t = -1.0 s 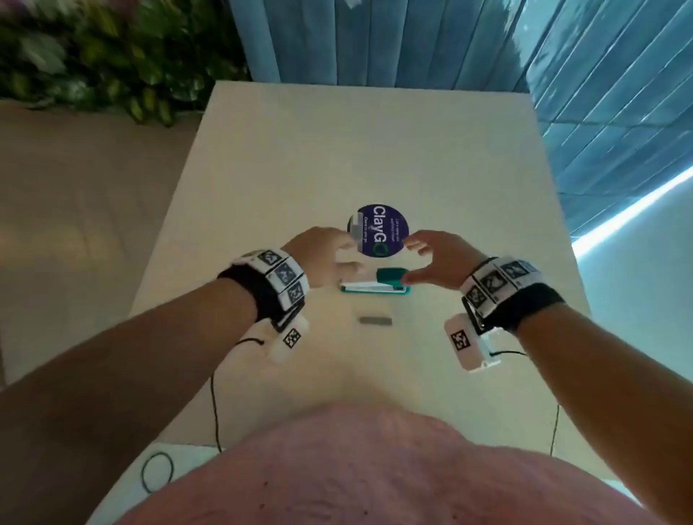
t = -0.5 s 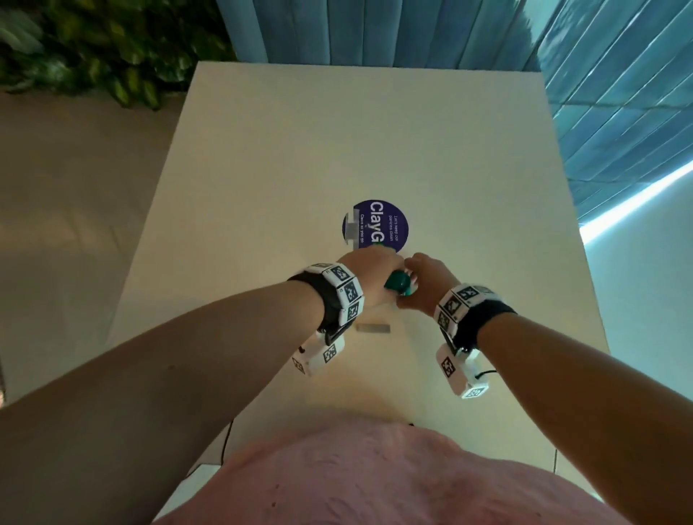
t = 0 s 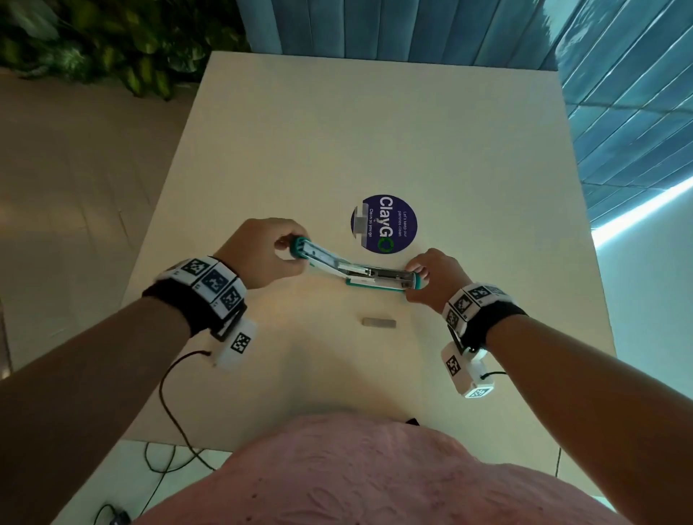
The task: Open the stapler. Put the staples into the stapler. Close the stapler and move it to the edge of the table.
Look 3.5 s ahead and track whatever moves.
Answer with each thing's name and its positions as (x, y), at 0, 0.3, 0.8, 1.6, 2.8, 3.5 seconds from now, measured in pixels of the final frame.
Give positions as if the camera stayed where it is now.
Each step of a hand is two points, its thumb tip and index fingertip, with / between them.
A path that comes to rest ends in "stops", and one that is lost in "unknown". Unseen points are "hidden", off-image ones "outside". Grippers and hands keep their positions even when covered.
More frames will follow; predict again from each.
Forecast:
teal and white stapler: (360, 272) (351, 274) (350, 275) (350, 275) (349, 275) (399, 277)
strip of metal staples: (379, 323) (379, 323) (378, 322) (401, 274) hidden hidden
left hand: (304, 264)/(308, 245) (289, 281)/(294, 263) (288, 283)/(294, 266) (289, 284)/(294, 267) (285, 279)/(293, 259) (398, 283)/(403, 265)
right hand: (405, 295)/(405, 274) (406, 295)/(405, 275) (374, 340)/(370, 312) (399, 275)/(390, 270) (407, 296)/(403, 273) (409, 293)/(404, 273)

